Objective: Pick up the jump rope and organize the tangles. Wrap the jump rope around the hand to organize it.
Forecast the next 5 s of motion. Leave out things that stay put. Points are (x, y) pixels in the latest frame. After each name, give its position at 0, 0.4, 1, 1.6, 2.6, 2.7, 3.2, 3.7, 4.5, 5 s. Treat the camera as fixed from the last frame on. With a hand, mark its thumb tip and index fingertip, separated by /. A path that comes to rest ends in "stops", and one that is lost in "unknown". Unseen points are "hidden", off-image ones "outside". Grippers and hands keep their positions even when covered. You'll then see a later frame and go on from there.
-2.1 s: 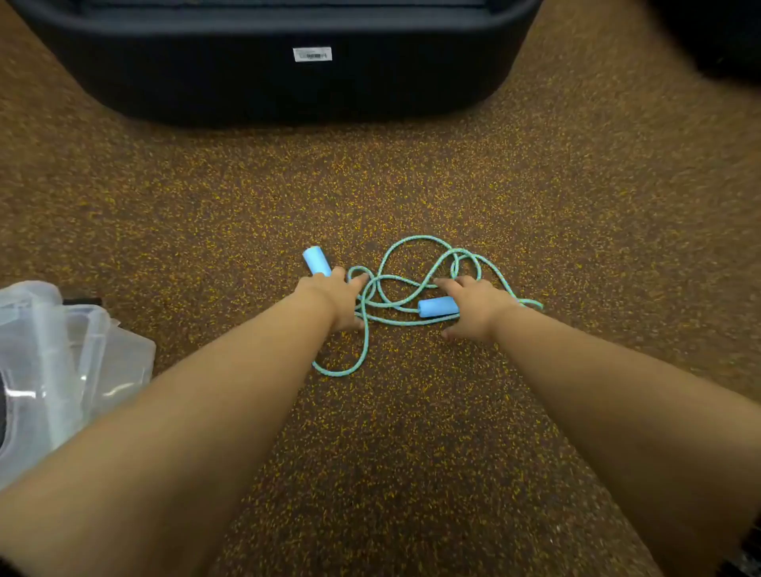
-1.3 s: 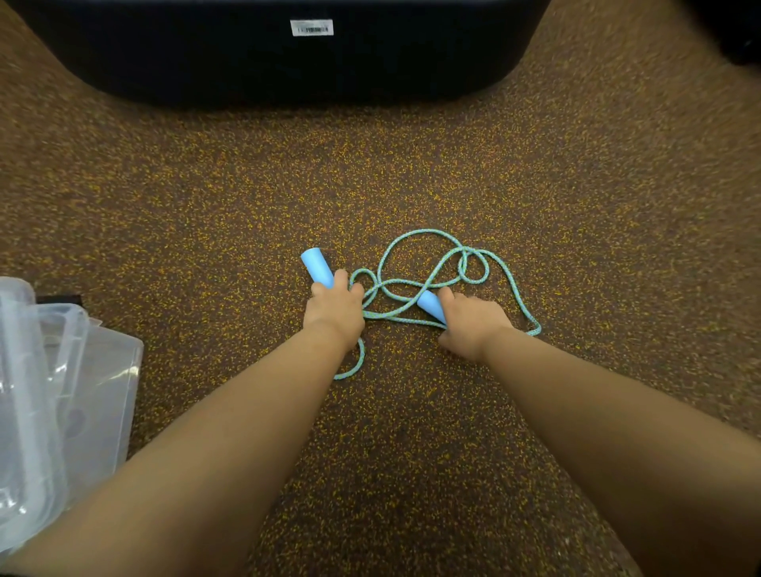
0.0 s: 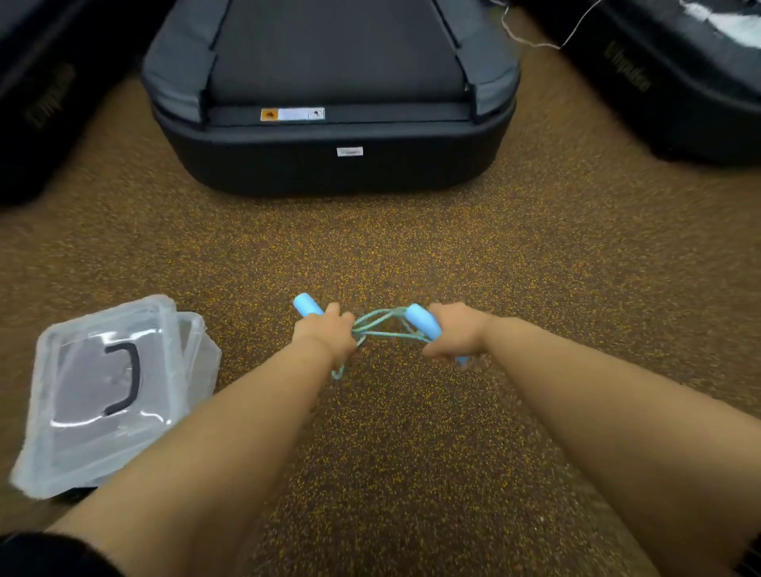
green jump rope with blue handles: (383, 321) (370, 374) (411, 525) hidden hidden hidden hidden hidden hidden hidden
left hand: (348, 337)/(340, 321) (336, 355)/(303, 347) (278, 247)/(307, 487) unknown
right hand: (423, 352)/(434, 330) (422, 392)/(427, 372) unknown

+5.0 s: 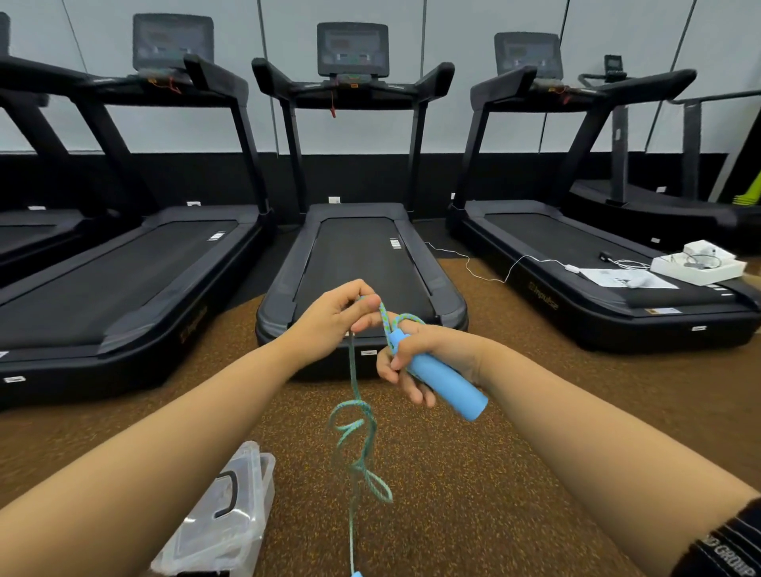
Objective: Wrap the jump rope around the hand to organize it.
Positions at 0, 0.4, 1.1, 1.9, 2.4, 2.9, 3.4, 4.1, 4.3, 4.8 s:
green jump rope with blue handles: (392, 369) (405, 373) (420, 326) (398, 385) (399, 284) (415, 308) (422, 346) (386, 391) (391, 382) (400, 296)
left hand: (378, 296)/(375, 313) (386, 299)/(391, 323) (396, 330)/(402, 355) (392, 292)/(372, 305) (375, 305)/(372, 338) (400, 356)/(388, 399) (388, 338)/(374, 367) (365, 318)/(336, 322) (353, 287)/(324, 311) (363, 317)/(361, 347)
right hand: (392, 368)/(379, 366) (403, 365)/(355, 341) (419, 284)/(396, 237) (417, 408)/(326, 369) (414, 267)/(341, 205) (413, 253)/(367, 205) (427, 337)/(373, 313) (401, 411)/(332, 406) (405, 397)/(350, 382) (410, 296)/(325, 226)

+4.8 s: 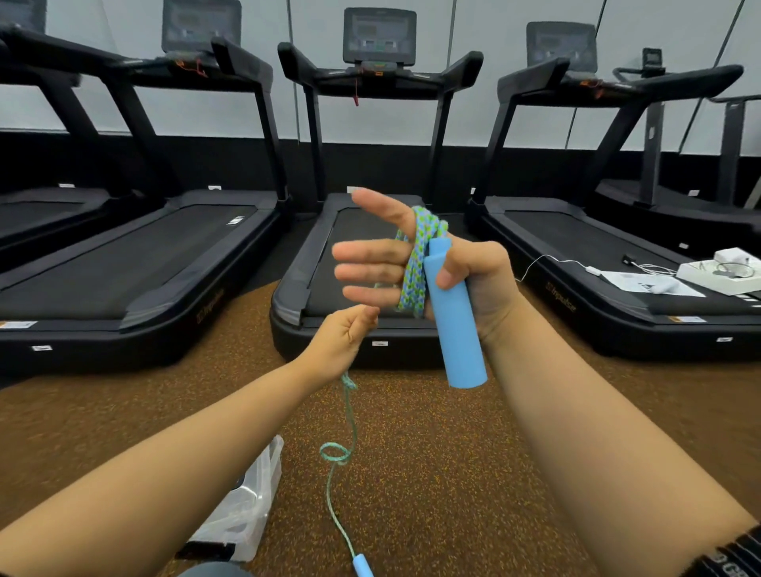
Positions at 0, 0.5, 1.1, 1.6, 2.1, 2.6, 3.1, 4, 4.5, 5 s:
green jump rope with blue handles: (419, 285) (439, 259) (433, 333) (404, 363) (407, 353) (418, 291) (440, 272) (409, 382) (421, 335) (432, 287)
left hand: (378, 306)/(375, 335) (422, 400)/(417, 419) (392, 334)/(388, 366) (392, 296)/(376, 327) (396, 285)/(356, 304) (395, 316)/(382, 332) (438, 332)/(404, 357) (403, 323)/(362, 331) unknown
right hand: (429, 285)/(348, 210) (438, 237)/(389, 182) (426, 338)/(387, 295) (426, 401)/(362, 396) (418, 398)/(395, 386) (428, 304)/(353, 263) (416, 266)/(392, 244) (426, 426)/(380, 430) unknown

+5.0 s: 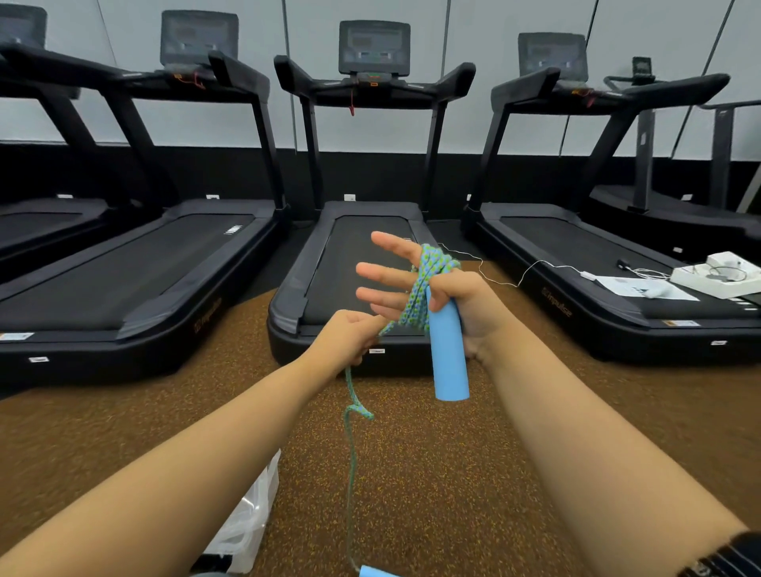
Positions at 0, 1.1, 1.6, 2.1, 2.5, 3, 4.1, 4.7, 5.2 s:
green jump rope with blue handles: (422, 297) (401, 366) (410, 352) (408, 288) (430, 285) (412, 350) (413, 295) (412, 319) (402, 386)
left hand: (388, 318)/(367, 340) (395, 299)/(365, 324) unknown
right hand: (425, 310)/(368, 245) (406, 381)/(364, 394) (421, 358)/(366, 343) (407, 294)/(357, 249) (429, 287)/(383, 262) (421, 366)/(373, 371) (418, 303)/(366, 267) (412, 331)/(368, 315) (416, 409)/(384, 416)

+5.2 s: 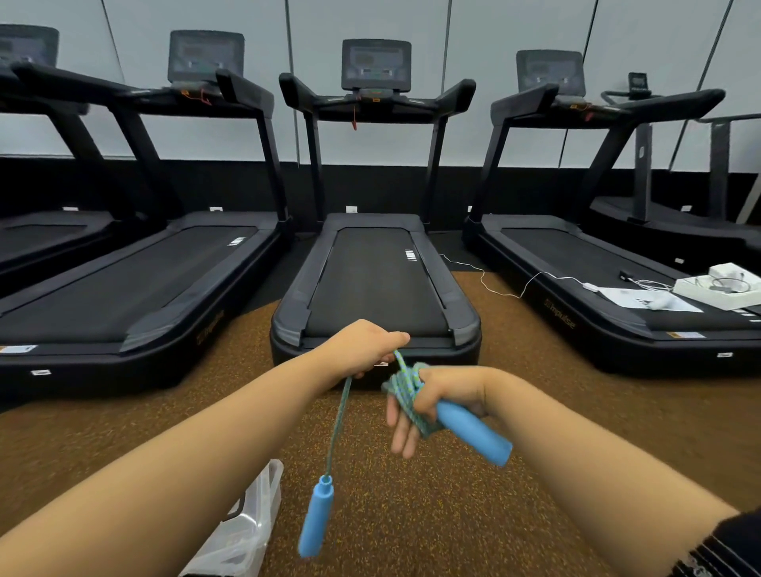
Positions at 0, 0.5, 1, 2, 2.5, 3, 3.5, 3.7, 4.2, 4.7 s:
green jump rope with blue handles: (410, 402) (400, 385) (416, 326) (410, 381) (403, 398) (426, 369) (431, 358) (428, 354) (410, 353) (414, 365)
left hand: (410, 335)/(383, 355) (385, 345)/(377, 339) (412, 349)/(396, 382) (414, 384)/(387, 391) (450, 343)/(395, 340) (423, 287)/(454, 346) (427, 319)/(451, 330) (417, 319)/(434, 326) (405, 344)/(416, 348) (416, 374)/(401, 355)
right hand: (425, 426)/(393, 433) (404, 403)/(377, 382) (402, 334)/(382, 294) (399, 413)/(403, 415) (382, 379)/(401, 394) (429, 312)/(439, 344) (427, 307)/(430, 326) (423, 307)/(427, 324) (412, 329)/(417, 341) (416, 349)/(415, 337)

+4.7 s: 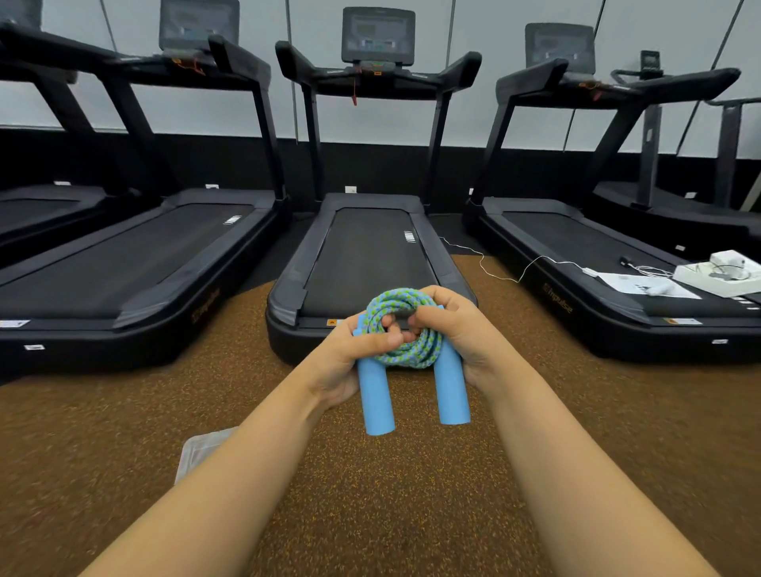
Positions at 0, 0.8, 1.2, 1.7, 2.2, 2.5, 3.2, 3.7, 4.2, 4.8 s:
green jump rope with blue handles: (407, 343) (404, 363) (416, 363) (405, 348) (397, 316) (417, 352) (405, 354) (405, 374) (391, 374) (326, 375)
left hand: (408, 351)/(394, 332) (404, 329)/(419, 327) (410, 326)/(411, 337) (396, 323)/(392, 323) (399, 280)/(392, 320) (428, 338)/(432, 328) (419, 324)/(412, 319) (445, 344)/(439, 342) (415, 340)/(414, 330) (332, 347)/(342, 350)
right hand: (409, 326)/(409, 314) (411, 362)/(396, 325) (439, 365)/(430, 342) (411, 343)/(420, 314) (404, 343)/(404, 293) (427, 342)/(436, 297) (412, 365)/(411, 311) (414, 360)/(431, 294) (412, 319)/(427, 311) (313, 394)/(310, 375)

